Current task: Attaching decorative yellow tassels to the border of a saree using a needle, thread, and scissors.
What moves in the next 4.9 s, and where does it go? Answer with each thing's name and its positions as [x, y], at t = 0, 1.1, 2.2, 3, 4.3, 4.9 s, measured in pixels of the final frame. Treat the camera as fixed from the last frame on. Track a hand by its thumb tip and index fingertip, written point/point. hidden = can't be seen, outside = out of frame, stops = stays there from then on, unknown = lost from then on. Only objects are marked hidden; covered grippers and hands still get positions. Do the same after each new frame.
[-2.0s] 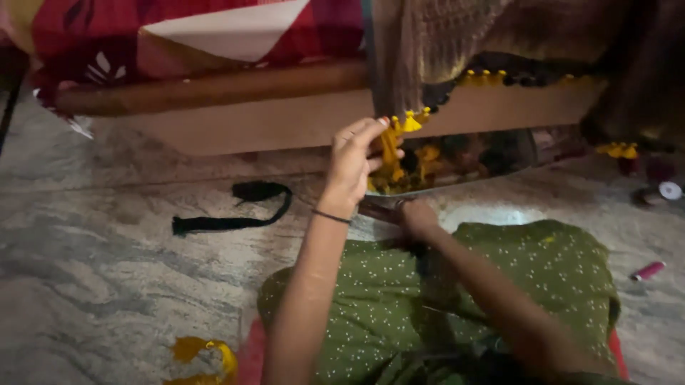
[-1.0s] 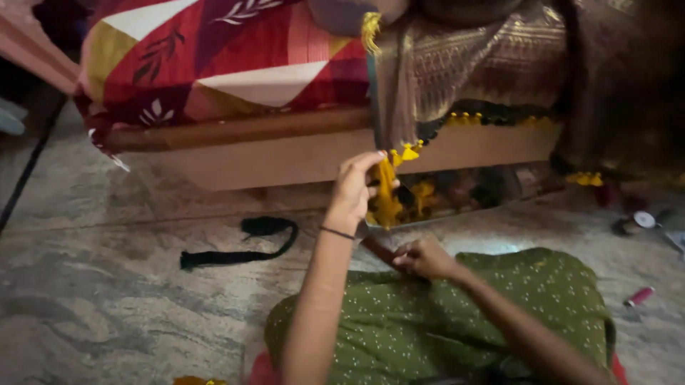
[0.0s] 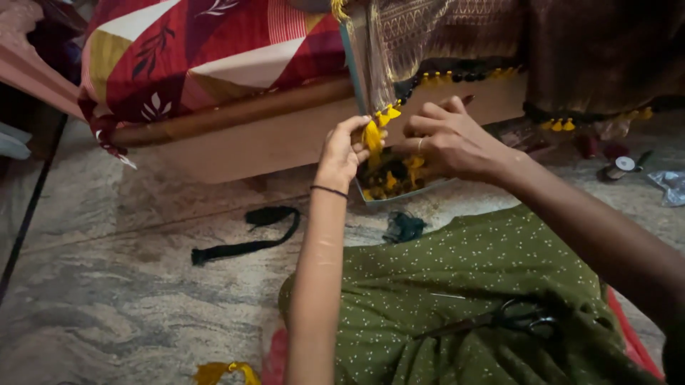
dark brown comb: [433, 121] hidden [456, 100] [451, 238] stops
yellow tassel thread bundle: [372, 142] [379, 155] [386, 155] [384, 165] [373, 137] [377, 155]
left hand: [362, 117]/[371, 118] [364, 118]/[371, 120] [375, 125]/[381, 132] [377, 140]/[386, 139] [377, 147]/[378, 146] [376, 135]/[379, 134]
right hand: [416, 147]/[391, 138] [426, 122]/[401, 112] [427, 126]/[412, 131] [452, 270]/[447, 272] [376, 135]/[369, 142] [380, 147]/[373, 143]

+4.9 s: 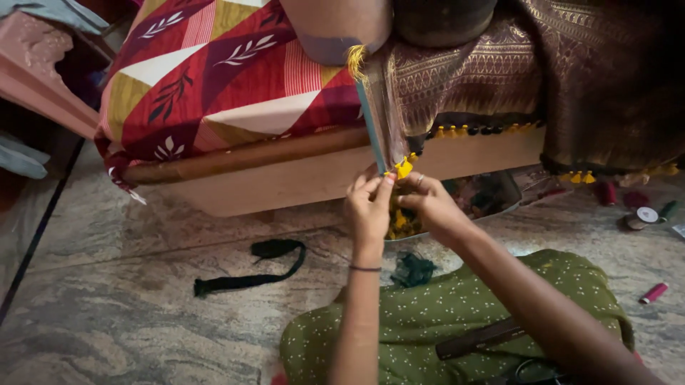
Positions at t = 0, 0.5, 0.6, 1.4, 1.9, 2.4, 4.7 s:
yellow tassel thread bundle: [394, 198] [395, 191] [394, 196] [395, 203] [390, 200] [393, 205] [380, 203]
left hand: [394, 178]/[396, 177] [393, 187]/[384, 169] [392, 183]/[394, 173] [391, 182]/[388, 177] [383, 183]/[387, 171] [390, 177]/[397, 179] [372, 175]/[369, 174]
right hand: [397, 191]/[390, 186] [394, 182]/[391, 187] [394, 184]/[392, 191] [396, 180]/[388, 180] [392, 186]/[383, 192] [394, 191]/[384, 194] [583, 382]/outside

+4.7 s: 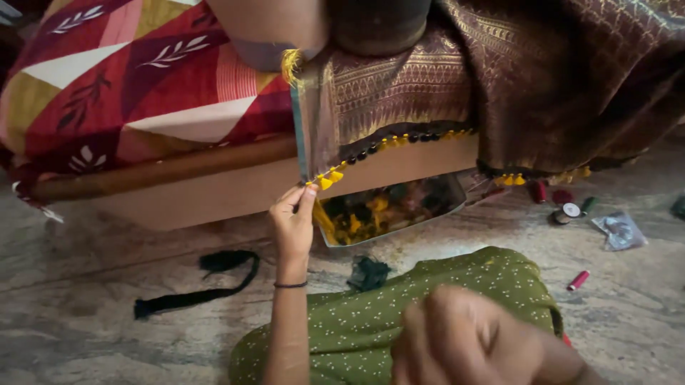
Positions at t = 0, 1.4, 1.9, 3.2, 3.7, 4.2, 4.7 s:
brown and gold saree: [407, 88] [392, 87] [399, 90] [401, 91] [400, 92] [399, 93] [396, 97]
yellow tassel thread bundle: [322, 216] [313, 214] [308, 211] [312, 213] [318, 216] stops
thin gold thread: hidden hidden hidden outside [383, 276] [339, 222] [313, 190]

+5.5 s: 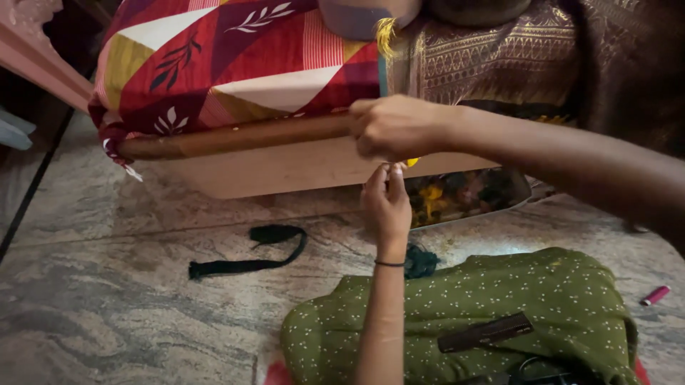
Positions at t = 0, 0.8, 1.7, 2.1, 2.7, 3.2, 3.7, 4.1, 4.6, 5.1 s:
brown and gold saree: [503, 64] [499, 64] [518, 69] [518, 70] [530, 71] [529, 71] [523, 74] [522, 72] [524, 77] [525, 78]
yellow tassel thread bundle: hidden [392, 179] [404, 181] [398, 172] [404, 181] [410, 189] [403, 187] [398, 186] [407, 177] [414, 192]
thin gold thread: hidden hidden [404, 153] hidden hidden hidden hidden hidden [414, 160] [389, 197]
left hand: [400, 165]/[401, 164] [397, 169]/[393, 167] [398, 169]/[406, 165] [398, 170]/[404, 167] [404, 169]/[402, 163] [402, 171]/[411, 170] [395, 172]/[391, 167] [395, 173]/[392, 169] [408, 171]/[405, 172] [409, 170]/[409, 176]
right hand: [382, 153]/[385, 150] [375, 156]/[374, 147] [410, 170]/[405, 163] [433, 162]/[426, 161] [385, 152]/[386, 146] [416, 174]/[408, 165] [376, 163]/[381, 159] [406, 164]/[397, 156] [435, 176]/[417, 168] [428, 175]/[425, 167]

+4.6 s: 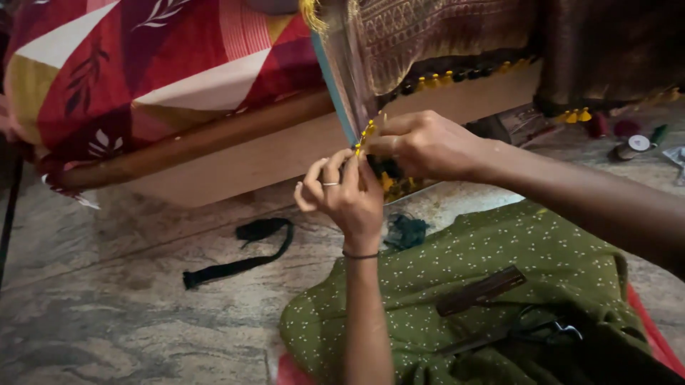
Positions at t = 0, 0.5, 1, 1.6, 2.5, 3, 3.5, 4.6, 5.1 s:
yellow tassel thread bundle: [362, 163] [373, 175] [372, 179] [370, 178] [374, 179] [371, 176] [372, 179] [368, 174] [373, 168]
thin gold thread: [366, 143] [348, 186] [348, 172] [357, 149] [331, 149] [316, 149] hidden [357, 147] [357, 143]
left hand: [361, 155]/[360, 157] [364, 154]/[366, 160] [367, 155]/[363, 159] [351, 149]/[349, 146] [356, 150]/[352, 150] [347, 145]/[345, 152] [366, 153]/[366, 150] [350, 149]/[348, 147] [339, 141]/[342, 149]
right hand: [391, 156]/[371, 150] [383, 156]/[380, 148] [370, 141]/[366, 145] [373, 141]/[369, 144] [367, 151]/[361, 134] [381, 143]/[379, 143] [381, 145]/[383, 142] [369, 149]/[365, 146] [386, 123]/[386, 125]

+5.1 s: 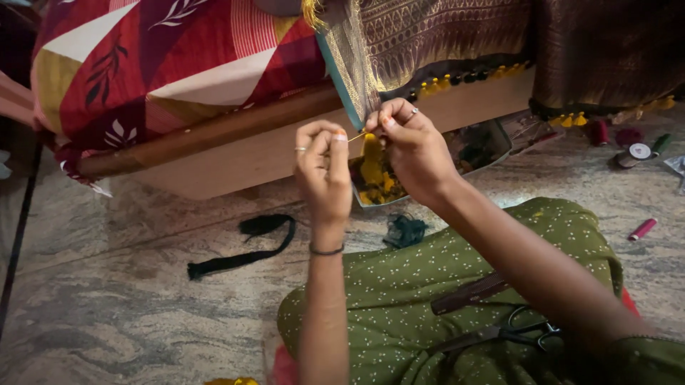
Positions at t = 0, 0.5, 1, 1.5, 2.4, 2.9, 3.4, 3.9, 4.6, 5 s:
black-handled scissors: [498, 333] [498, 333] [498, 333] [510, 341] [485, 213] [470, 206] [475, 203] [482, 200] [496, 144] [478, 140]
brown and gold saree: [462, 34] [466, 33] [489, 41] [489, 41] [481, 53] [482, 51] [477, 44] [477, 44] [473, 41] [467, 38]
yellow tassel thread bundle: [372, 163] [373, 161] [375, 150] [375, 150] [374, 172] [380, 174] [371, 135] [377, 155] [370, 174] [375, 183]
thin gold thread: [356, 137] [356, 135] [356, 133] [357, 131] [356, 152] [359, 154] hidden hidden hidden hidden
left hand: [338, 134]/[342, 142] [357, 113]/[361, 134] [368, 140]/[354, 122] [374, 127]/[354, 133] [347, 161]/[355, 162] [352, 163]/[357, 166] [351, 155]/[356, 157] [359, 136]/[360, 131] [366, 155]/[376, 150] [365, 157]/[378, 153]
right hand: [385, 118]/[385, 119] [370, 112]/[371, 116] [427, 227]/[425, 228] [526, 333]/[530, 332] [500, 252]/[505, 249] [488, 240]/[480, 229] [485, 235]/[500, 239] [502, 230]/[512, 234] [521, 186]/[540, 168] [506, 174]/[512, 147]

